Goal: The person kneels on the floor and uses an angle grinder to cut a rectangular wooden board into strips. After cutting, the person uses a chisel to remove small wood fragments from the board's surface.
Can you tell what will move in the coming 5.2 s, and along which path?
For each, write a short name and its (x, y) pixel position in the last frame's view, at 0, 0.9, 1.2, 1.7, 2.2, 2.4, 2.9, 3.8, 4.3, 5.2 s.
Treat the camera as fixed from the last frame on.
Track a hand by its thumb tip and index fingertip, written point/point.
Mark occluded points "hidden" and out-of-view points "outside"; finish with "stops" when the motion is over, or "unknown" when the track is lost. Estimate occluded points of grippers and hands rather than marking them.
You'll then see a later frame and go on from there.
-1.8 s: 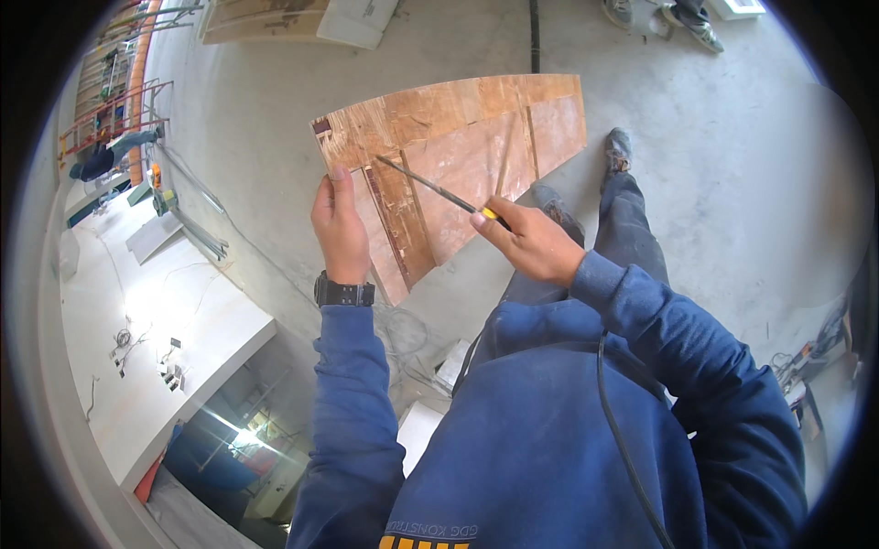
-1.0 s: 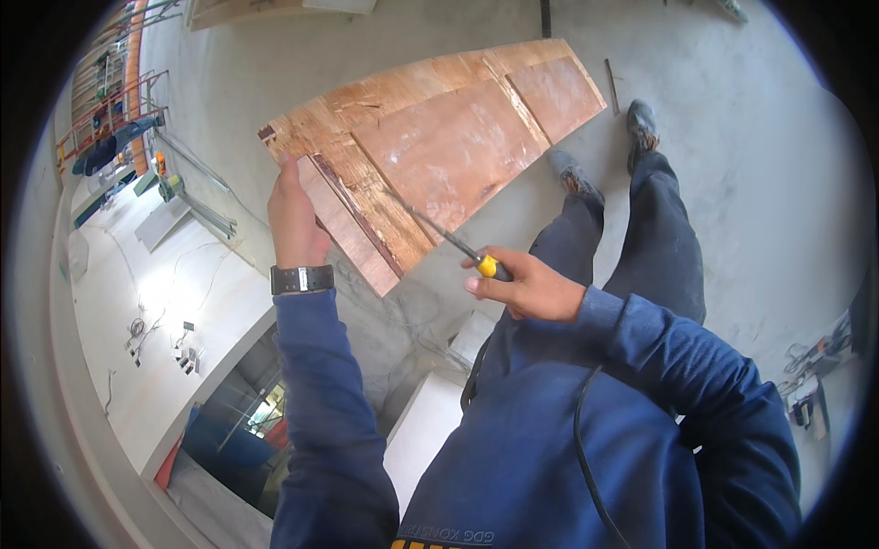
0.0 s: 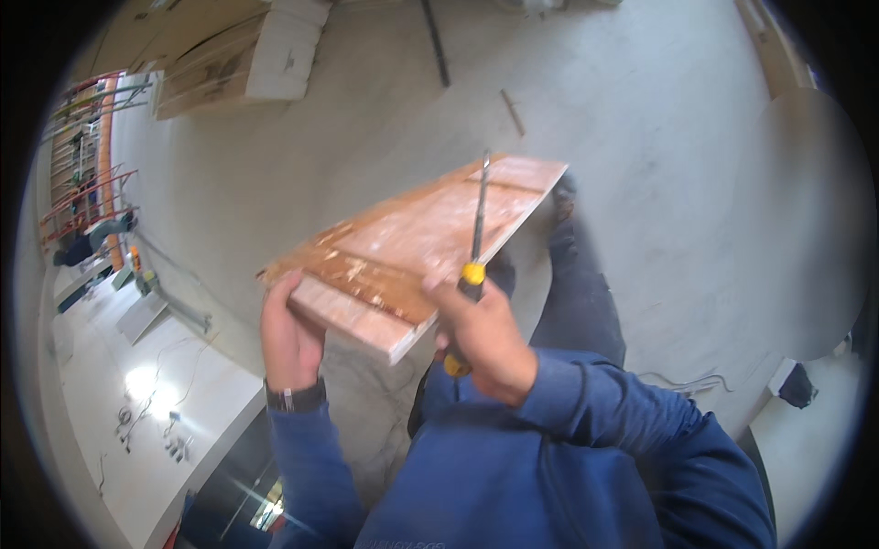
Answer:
rectangular wooden board: (419, 240) (442, 243) (497, 246) (556, 231) (556, 225) (553, 224) (554, 223) (545, 220) (551, 221) (556, 224)
chisel with yellow and black handle: (474, 264) (528, 217) (586, 246) (629, 248) (536, 243) (511, 245) (513, 238) (516, 227) (512, 231) (508, 234)
left hand: (294, 270)/(303, 254) (291, 314)/(303, 296) (356, 266)/(369, 261) (463, 217)/(466, 218) (470, 213)/(473, 213) stops
right hand: (427, 279)/(434, 289) (501, 217)/(503, 223) (559, 240)/(562, 243) (607, 242)/(606, 250) (541, 257)/(542, 241) (520, 257)/(517, 246) (521, 239)/(515, 234) (527, 228)/(526, 227) (519, 234)/(512, 225) (514, 239)/(513, 231)

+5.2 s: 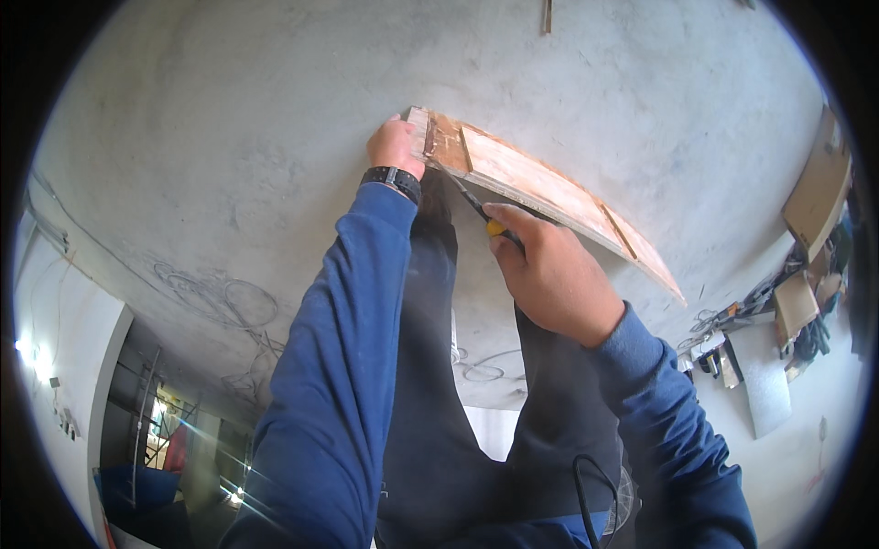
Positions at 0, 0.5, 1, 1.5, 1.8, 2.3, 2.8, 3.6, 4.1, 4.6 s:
chisel with yellow and black handle: (489, 220) (465, 194) (470, 183) (439, 186) (431, 177) (426, 169) (450, 167) (456, 168) (437, 158) (442, 162)
left hand: (407, 126)/(398, 111) (406, 128)/(399, 115) (403, 127)/(395, 114) (399, 132)/(391, 119) (399, 133)/(390, 119) (396, 135)/(381, 124) (397, 135)/(385, 122) stops
right hand: (505, 241)/(499, 211) (467, 216)/(468, 201) (489, 206)/(482, 200) (445, 215)/(446, 211) (429, 216)/(434, 205) (411, 206)/(418, 196) (457, 197)/(458, 195) (464, 199)/(463, 196) (432, 185)/(439, 185) (442, 177)/(443, 175)

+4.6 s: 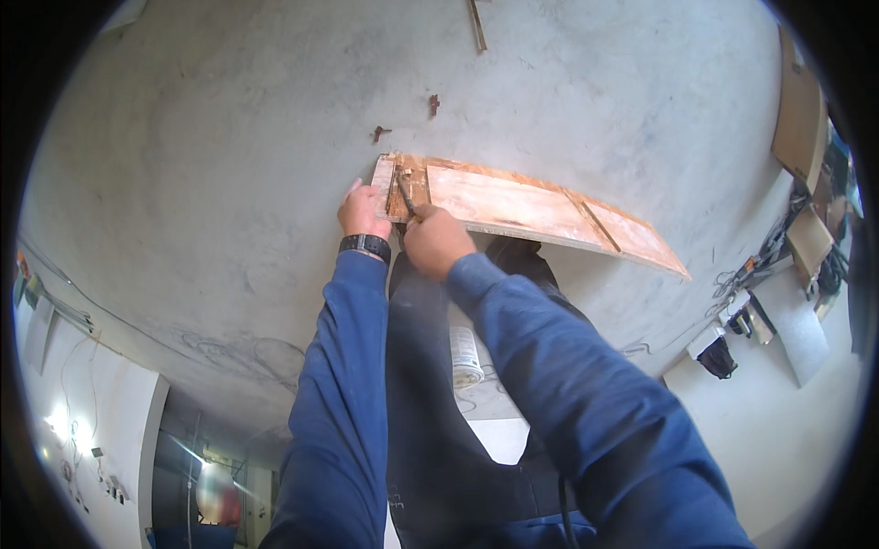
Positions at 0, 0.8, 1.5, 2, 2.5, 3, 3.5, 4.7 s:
rectangular wooden board: (522, 206) (519, 207) (543, 194) (530, 207) (527, 203) (529, 206) (530, 200) (527, 212)
chisel with yellow and black handle: (411, 207) (408, 197) (432, 190) (414, 187) (420, 190) (414, 186) (431, 194) (476, 195)
left hand: (372, 188)/(362, 176) (377, 191)/(367, 178) (375, 187)/(367, 175) (380, 199)/(368, 181) (379, 194)/(366, 177) (380, 200)/(367, 184) (375, 200)/(366, 188) (382, 172)/(382, 173)
right hand: (413, 222)/(417, 217) (410, 220)/(418, 218) (431, 207)/(433, 209) (404, 208)/(426, 207) (420, 212)/(427, 212) (417, 223)/(425, 214) (433, 189)/(427, 196) (489, 228)/(484, 196)

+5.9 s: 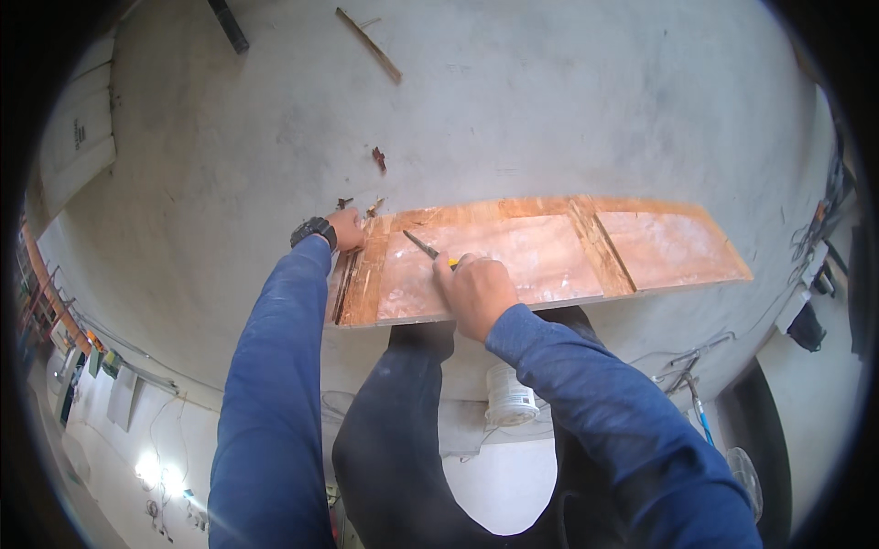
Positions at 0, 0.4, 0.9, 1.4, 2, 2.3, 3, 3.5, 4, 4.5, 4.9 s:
rectangular wooden board: (529, 255) (523, 253) (528, 258) (531, 258) (531, 257) (539, 248) (647, 319) (696, 395) (731, 471) (717, 484) (706, 494)
chisel with yellow and black handle: (439, 257) (443, 256) (444, 259) (444, 261) (443, 267) (439, 265) hidden hidden hidden hidden outside
left hand: (359, 235)/(354, 229) (336, 211)/(331, 183) (360, 244)/(367, 235) (362, 232)/(355, 231) (349, 236)/(336, 235) (363, 236)/(351, 219) (377, 387)/(368, 347) outside outside outside unknown
right hand: (464, 295)/(448, 256) (466, 292)/(449, 253) (467, 296)/(449, 254) (469, 296)/(450, 258) (467, 296)/(453, 264) (452, 291)/(442, 262) (552, 444)/(520, 401) outside/(572, 541) outside (554, 537)/(512, 535) outside

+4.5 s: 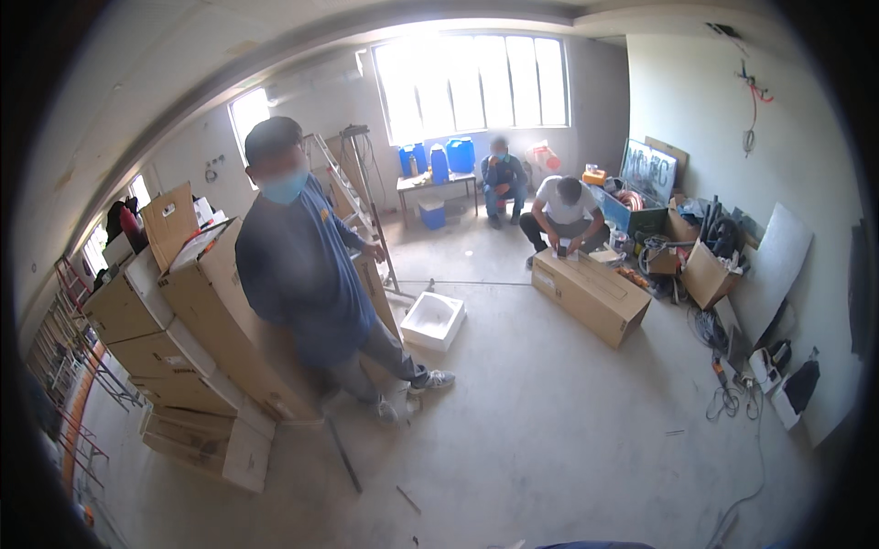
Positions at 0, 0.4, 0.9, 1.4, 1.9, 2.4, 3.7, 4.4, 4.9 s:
rectangular wooden board: (517, 544) (515, 548) (516, 548) outside outside outside outside outside outside
left hand: outside outside outside outside outside/(337, 540) outside outside outside outside

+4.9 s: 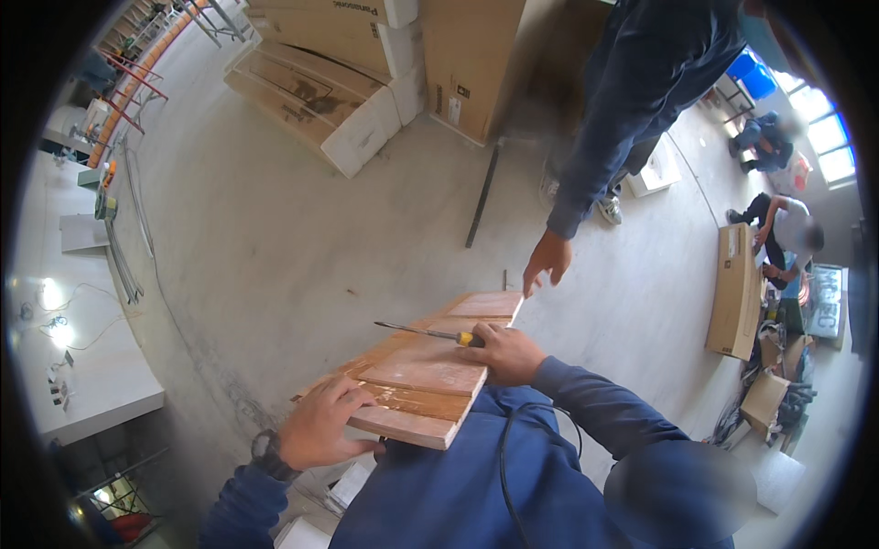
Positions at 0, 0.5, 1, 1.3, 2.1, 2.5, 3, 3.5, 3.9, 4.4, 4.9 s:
rectangular wooden board: (426, 361) (350, 390) (317, 471) (338, 463) (307, 344) (284, 357) (294, 396) (283, 368) (304, 373) (318, 370) (197, 406)
chisel with yellow and black handle: (453, 336) (510, 312) (479, 415) (489, 408) (428, 345) (440, 340) hidden (375, 344) (389, 352) (409, 351) (355, 435)
left hand: (376, 432)/(373, 405) (292, 467)/(294, 452) (251, 544)/(258, 541) (264, 529)/(271, 529) (243, 369)/(249, 365) (242, 358)/(245, 351) (231, 378)/(234, 375) (196, 391)/(196, 388) (218, 388)/(224, 383) (186, 397)/(192, 391) unknown
right hand: (484, 364)/(454, 349) (526, 366)/(500, 342) (500, 453)/(472, 445) (514, 447)/(491, 438) (437, 377)/(436, 337) (441, 368)/(451, 342) unknown

